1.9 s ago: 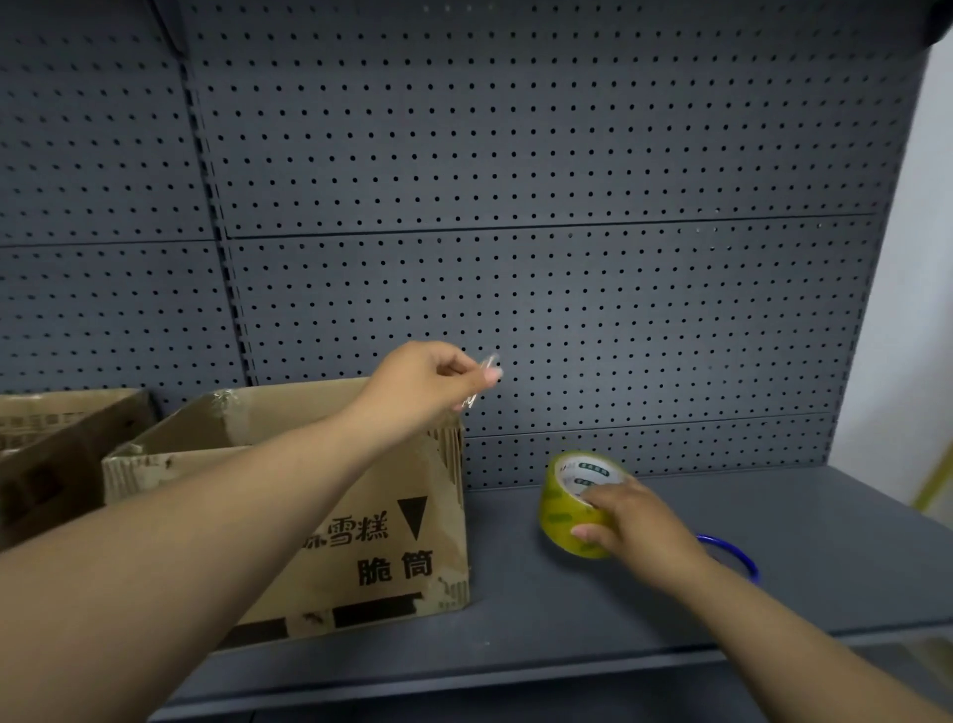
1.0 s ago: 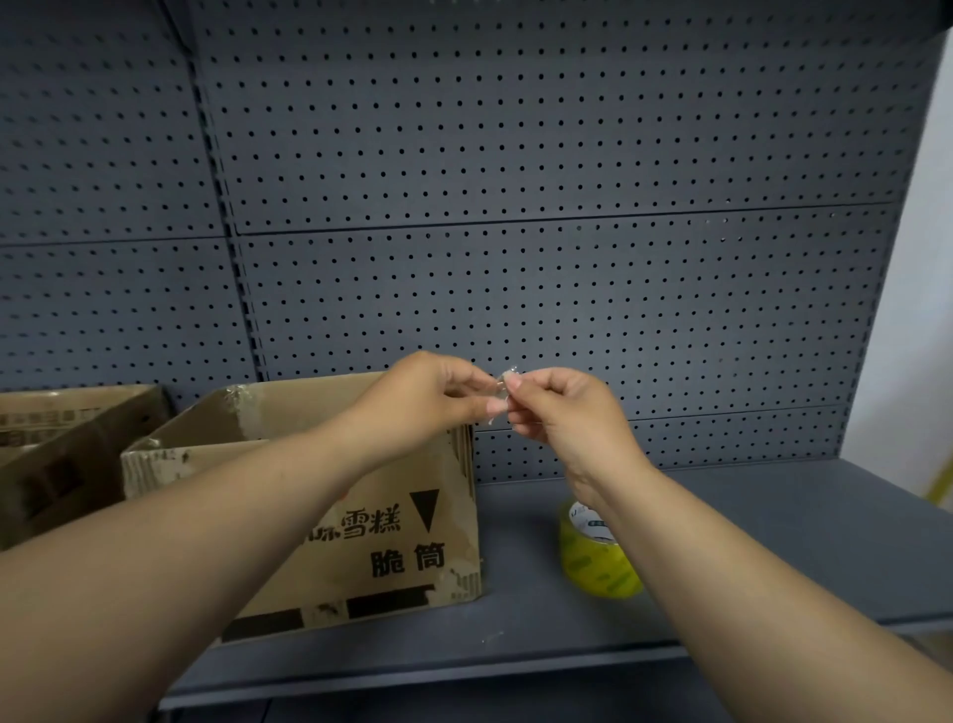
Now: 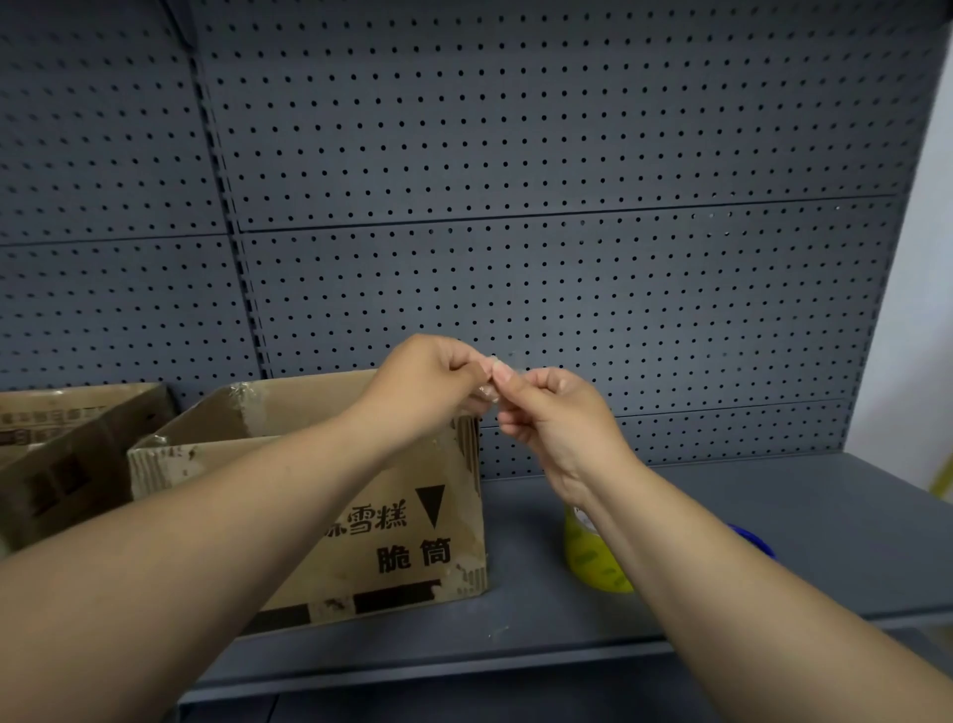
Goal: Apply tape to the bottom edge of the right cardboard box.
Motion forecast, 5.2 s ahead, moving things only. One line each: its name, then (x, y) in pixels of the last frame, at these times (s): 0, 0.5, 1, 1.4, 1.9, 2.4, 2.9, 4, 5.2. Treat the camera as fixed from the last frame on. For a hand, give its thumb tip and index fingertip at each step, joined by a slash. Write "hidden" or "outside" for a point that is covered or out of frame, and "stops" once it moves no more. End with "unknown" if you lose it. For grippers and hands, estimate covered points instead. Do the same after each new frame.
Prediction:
clear tape strip: (493, 388) (507, 380) (502, 377) (477, 392) (483, 404) (473, 415) (473, 424) (468, 428) hidden
left hand: (488, 364)/(504, 381) (491, 356)/(500, 387) (493, 351)/(500, 380) (473, 356)/(460, 388) (470, 378)/(459, 411) (462, 385)/(445, 409) (474, 405)/(472, 400) (477, 425)/(479, 393) (477, 414)/(477, 422)
right hand: (490, 366)/(503, 390) (505, 392)/(510, 391) (499, 367)/(501, 373) (492, 396)/(488, 394) (486, 420)/(481, 423) (480, 430)/(477, 427) (477, 433)/(492, 434) (472, 450)/(473, 436) (457, 443)/(467, 449)

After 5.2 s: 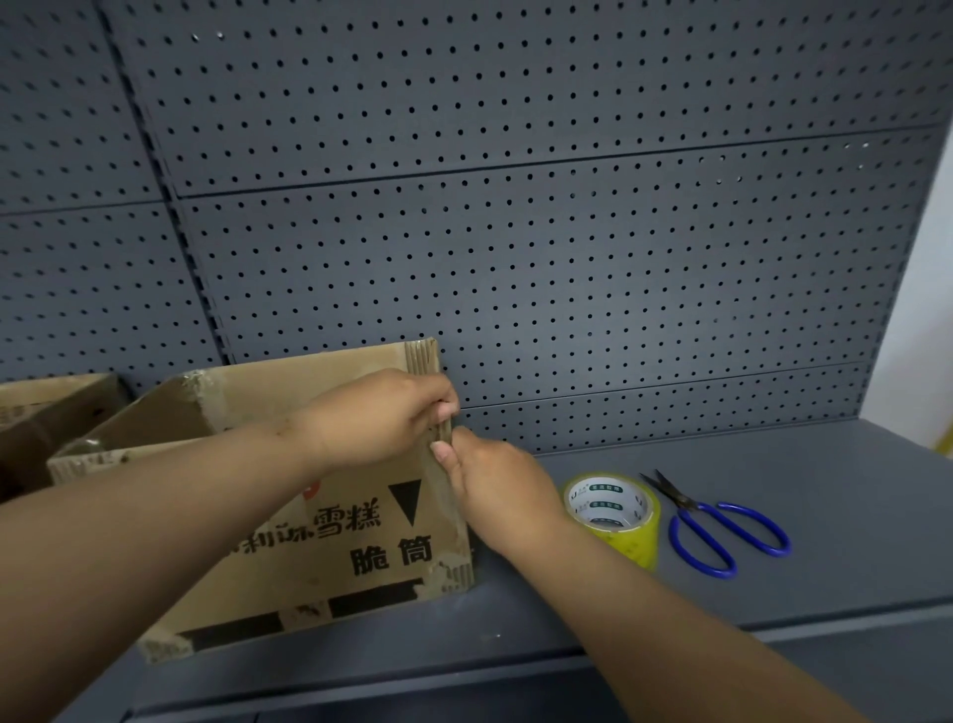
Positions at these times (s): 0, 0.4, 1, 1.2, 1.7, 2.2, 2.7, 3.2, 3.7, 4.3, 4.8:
yellow packing tape roll: (612, 522) (612, 522) (611, 541) (578, 473) (529, 404) (578, 445) (640, 423) (607, 408) (585, 388) (586, 381) (671, 426)
left hand: (453, 401)/(455, 409) (455, 399)/(463, 355) (456, 393)/(433, 421) (454, 393)/(420, 432) (512, 362)/(511, 286) (573, 402)/(536, 329) (587, 346)/(559, 299) (511, 303)/(532, 316) (505, 305)/(528, 335) (493, 307)/(521, 343) (520, 349)/(528, 352)
right hand: (431, 435)/(446, 438) (503, 441)/(536, 475) (595, 531)/(599, 520) (586, 468)/(586, 470) (554, 404)/(545, 392) (574, 325)/(537, 359) (585, 352)/(558, 336) (593, 373)/(570, 342) (591, 390)/(563, 325) (585, 372)/(551, 332) (603, 437)/(552, 402)

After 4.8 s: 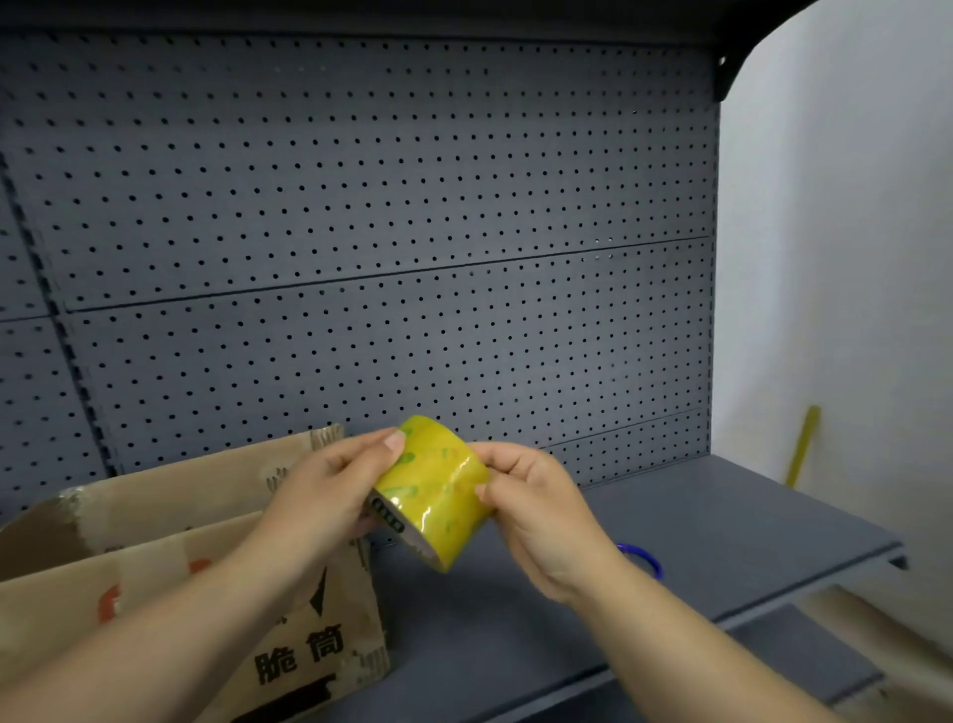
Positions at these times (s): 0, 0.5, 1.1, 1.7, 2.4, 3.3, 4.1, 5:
yellow packing tape roll: (430, 490) (435, 483) (438, 483) (437, 479) (433, 486) (436, 486) (432, 498) (417, 476)
left hand: (405, 434)/(416, 434) (415, 423)/(416, 420) (399, 436)/(416, 420) (400, 434)/(420, 419) (398, 439)/(417, 423) (406, 432)/(420, 424) (427, 490)/(438, 473) (429, 490)/(400, 485)
right hand: (474, 500)/(431, 476) (481, 487)/(438, 459) (484, 493)/(442, 467) (479, 482)/(445, 459) (473, 502)/(443, 470) (474, 520)/(442, 470) (494, 484)/(439, 452) (477, 435)/(469, 447)

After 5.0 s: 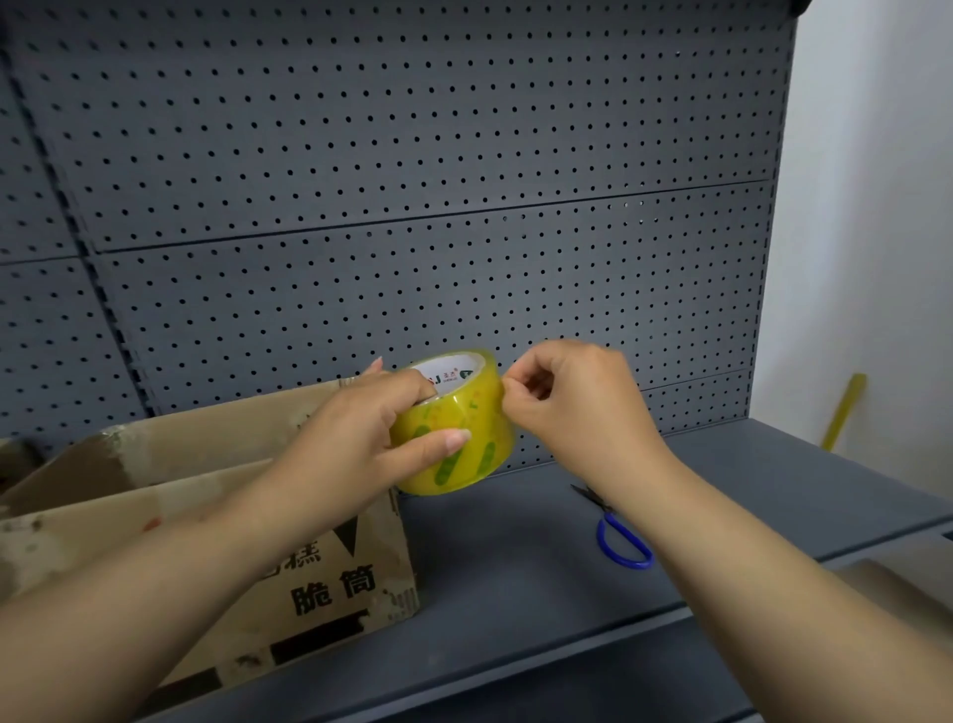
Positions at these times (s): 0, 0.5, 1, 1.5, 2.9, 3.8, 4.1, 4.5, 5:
yellow packing tape roll: (451, 423) (446, 412) (454, 401) (451, 379) (424, 399) (375, 458) (307, 455) (211, 455) (39, 500)
left hand: (466, 437)/(434, 431) (450, 421)/(424, 418) (470, 408)/(440, 413) (439, 366)/(426, 381) (408, 423)/(409, 392) (348, 368)/(324, 422) (167, 329)/(270, 419) (54, 327)/(170, 430) outside/(23, 461)
right hand: (515, 384)/(506, 396) (479, 356)/(486, 355) (505, 345)/(498, 355) (524, 314)/(521, 344) (546, 329)/(536, 333) (443, 409)/(434, 409) (288, 442)/(362, 344) (248, 387)/(266, 336) (74, 439)/(101, 374)

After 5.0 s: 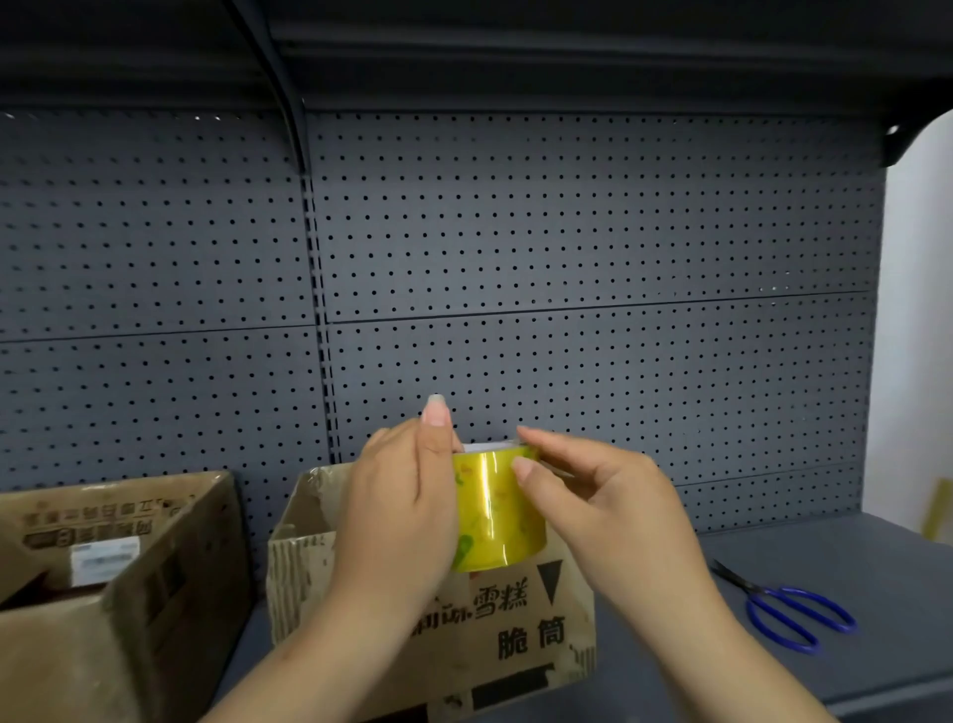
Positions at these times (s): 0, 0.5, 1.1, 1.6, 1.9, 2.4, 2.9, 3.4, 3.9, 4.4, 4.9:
yellow packing tape roll: (494, 505) (466, 501) (553, 432) (687, 401) (734, 411) (739, 434) (719, 450) (674, 451) (674, 472) (654, 467) (655, 460)
left hand: (438, 403)/(463, 478) (408, 402)/(439, 474) (490, 347)/(545, 385) (689, 365)/(638, 363) (688, 364)/(720, 395) (691, 384)/(705, 404) (747, 429)/(669, 412) (597, 399)/(663, 437) (629, 427)/(658, 446) (590, 423)/(652, 447) (597, 416)/(654, 441)
right hand: (512, 464)/(505, 419) (487, 466)/(486, 421) (614, 407)/(571, 388) (710, 405)/(694, 345) (781, 440)/(748, 373) (787, 450)/(754, 394) (747, 447)/(719, 395) (716, 458)/(699, 416) (702, 465)/(675, 414) (709, 477)/(683, 444) (709, 460)/(685, 451)

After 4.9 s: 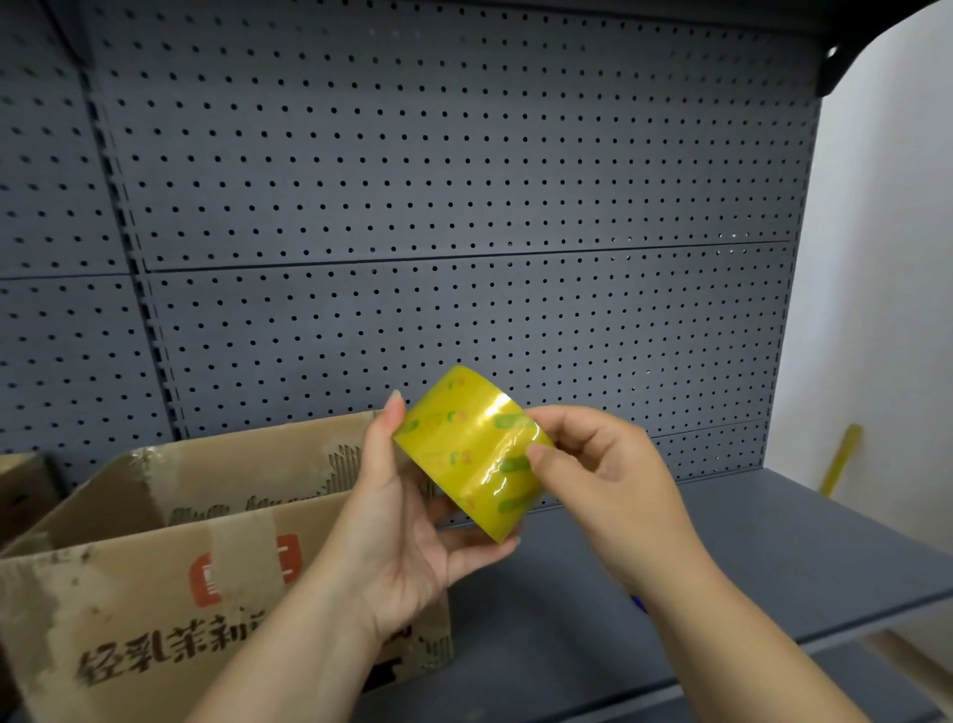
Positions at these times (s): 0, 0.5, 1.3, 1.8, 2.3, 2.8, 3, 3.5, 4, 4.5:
yellow packing tape roll: (474, 452) (472, 438) (465, 391) (404, 366) (438, 398) (454, 413) (454, 417) (458, 413) (461, 405) (501, 404)
left hand: (405, 397)/(496, 422) (400, 377)/(493, 414) (386, 358)/(472, 373) (339, 354)/(453, 360) (377, 367)/(482, 381) (392, 383)/(492, 398) (390, 384)/(489, 401) (379, 385)/(475, 388) (437, 377)/(437, 359) (450, 368)/(473, 367)
right hand: (527, 454)/(497, 444) (525, 454)/(497, 420) (527, 368)/(536, 399) (550, 370)/(549, 383) (573, 372)/(576, 352) (526, 582)/(539, 574) (523, 623)/(548, 617) (501, 357)/(503, 351) (473, 374)/(456, 360) (494, 414)/(500, 337)

